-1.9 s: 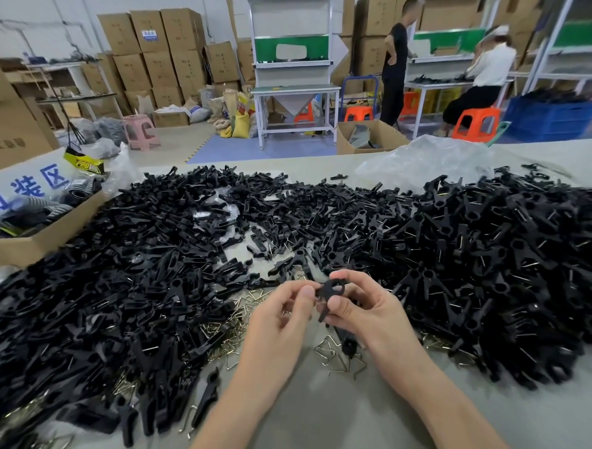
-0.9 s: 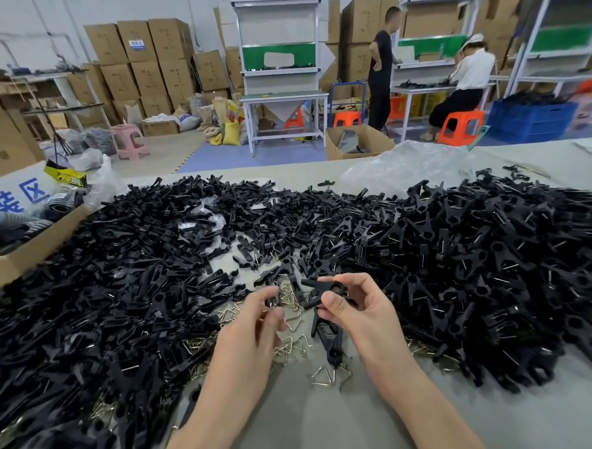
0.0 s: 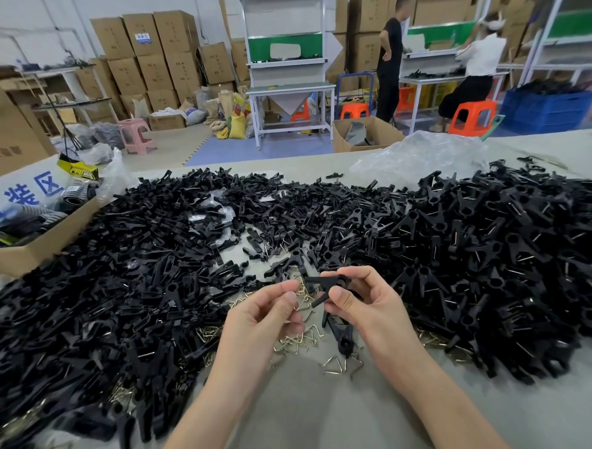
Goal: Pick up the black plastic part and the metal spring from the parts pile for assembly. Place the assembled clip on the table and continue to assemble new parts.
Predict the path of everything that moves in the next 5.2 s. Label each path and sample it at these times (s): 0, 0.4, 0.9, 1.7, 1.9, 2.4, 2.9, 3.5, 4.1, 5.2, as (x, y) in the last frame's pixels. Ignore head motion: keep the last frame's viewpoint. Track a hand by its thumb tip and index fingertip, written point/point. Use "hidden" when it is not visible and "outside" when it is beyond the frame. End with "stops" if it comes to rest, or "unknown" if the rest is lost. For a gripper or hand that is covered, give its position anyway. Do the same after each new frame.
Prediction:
black plastic clip: (328, 286) (319, 297) (317, 297) (296, 327) (291, 323) (291, 326) (320, 331) (321, 335) hidden hidden
left hand: (294, 299)/(301, 287) (300, 302)/(300, 280) (298, 303)/(299, 281) (311, 296)/(338, 317) (303, 293)/(331, 323) (312, 303)/(312, 336) (324, 300)/(349, 325) (315, 304)/(327, 359) (191, 312)/(179, 307) (121, 295)/(119, 309)
right hand: (333, 287)/(334, 273) (317, 300)/(318, 284) (319, 299)/(324, 282) (304, 312)/(291, 315) (303, 314)/(290, 286) (304, 333)/(283, 308) (304, 329)/(298, 321) (305, 342)/(293, 331) (288, 277)/(281, 279) (145, 371)/(141, 342)

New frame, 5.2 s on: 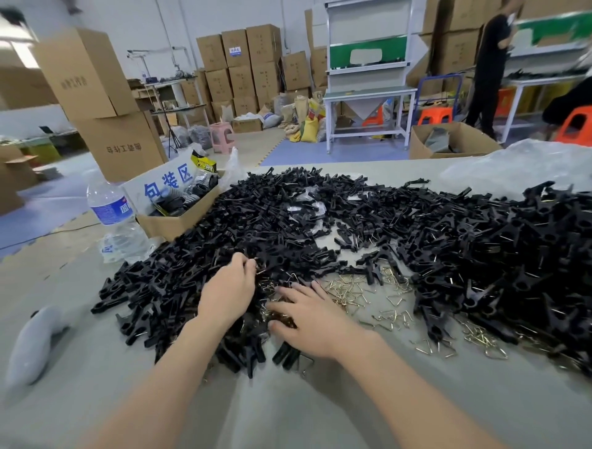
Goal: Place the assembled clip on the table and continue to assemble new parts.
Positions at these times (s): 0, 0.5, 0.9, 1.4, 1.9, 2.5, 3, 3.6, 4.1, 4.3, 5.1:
black plastic clip: hidden hidden hidden hidden hidden (383, 282) (393, 270) (402, 276) (400, 280) (400, 277) (405, 283)
left hand: (250, 259)/(247, 270) (271, 265)/(267, 271) (262, 258)/(260, 260) (333, 296)/(336, 289) (305, 280)/(302, 253) (310, 270)/(322, 256) (365, 266)/(374, 263) (385, 277)/(390, 264) (388, 280)/(394, 276) (390, 283)/(396, 280) (380, 284)/(384, 284)
right hand: (270, 317)/(263, 296) (346, 307)/(344, 307) (346, 292)/(340, 268) (364, 286)/(362, 272) (353, 269)/(345, 249) (383, 268)/(374, 255) (403, 283)/(400, 260) (410, 274)/(394, 263) (402, 281)/(397, 262) (401, 283)/(403, 254) (413, 280)/(414, 271)

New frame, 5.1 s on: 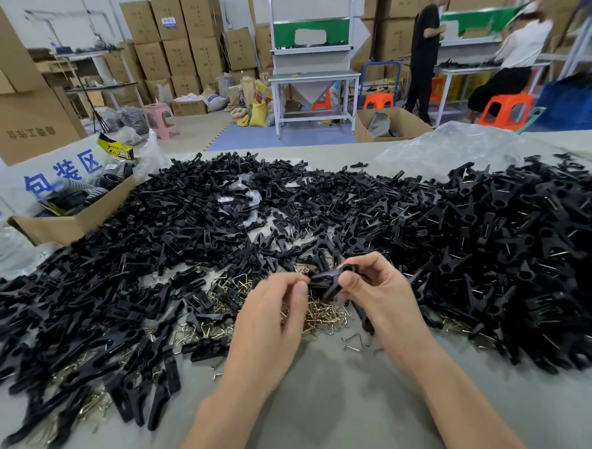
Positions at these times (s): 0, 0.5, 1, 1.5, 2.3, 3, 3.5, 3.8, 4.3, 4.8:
black plastic clip: (331, 280) (348, 278) (345, 277) (342, 278) (334, 279) (338, 279) stops
metal wire spring: hidden hidden (299, 285) (305, 284) (315, 282) (324, 287) (325, 288) (321, 286) hidden hidden
left hand: (304, 284)/(310, 282) (309, 297)/(313, 294) (291, 288)/(308, 272) (261, 303)/(319, 253) (313, 274)/(309, 244) (317, 276)/(314, 242) (317, 275)/(316, 242) (318, 277)/(314, 243) (324, 275)/(320, 239) (334, 267)/(348, 246)
right hand: (338, 277)/(342, 265) (365, 263)/(365, 258) (354, 266)/(356, 263) (347, 269)/(349, 266) (340, 279)/(354, 272) (353, 279)/(353, 270) (354, 281)/(352, 272) (352, 282)/(355, 273) (347, 282)/(347, 274) (350, 277)/(330, 268)

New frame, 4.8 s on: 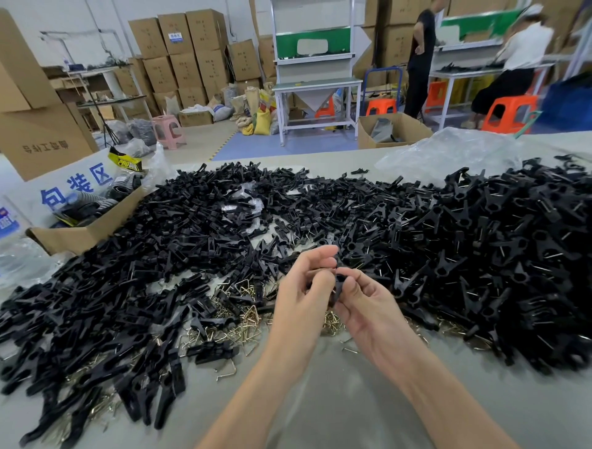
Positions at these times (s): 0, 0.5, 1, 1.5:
black plastic clip: (335, 286) (321, 293) (316, 285) (317, 284)
left hand: (330, 272)/(342, 251) (347, 275)/(352, 260) (342, 269)/(355, 272) (342, 269)/(357, 292)
right hand: (343, 280)/(326, 272) (331, 278)/(316, 273) (328, 282)/(308, 269) (325, 304)/(314, 273)

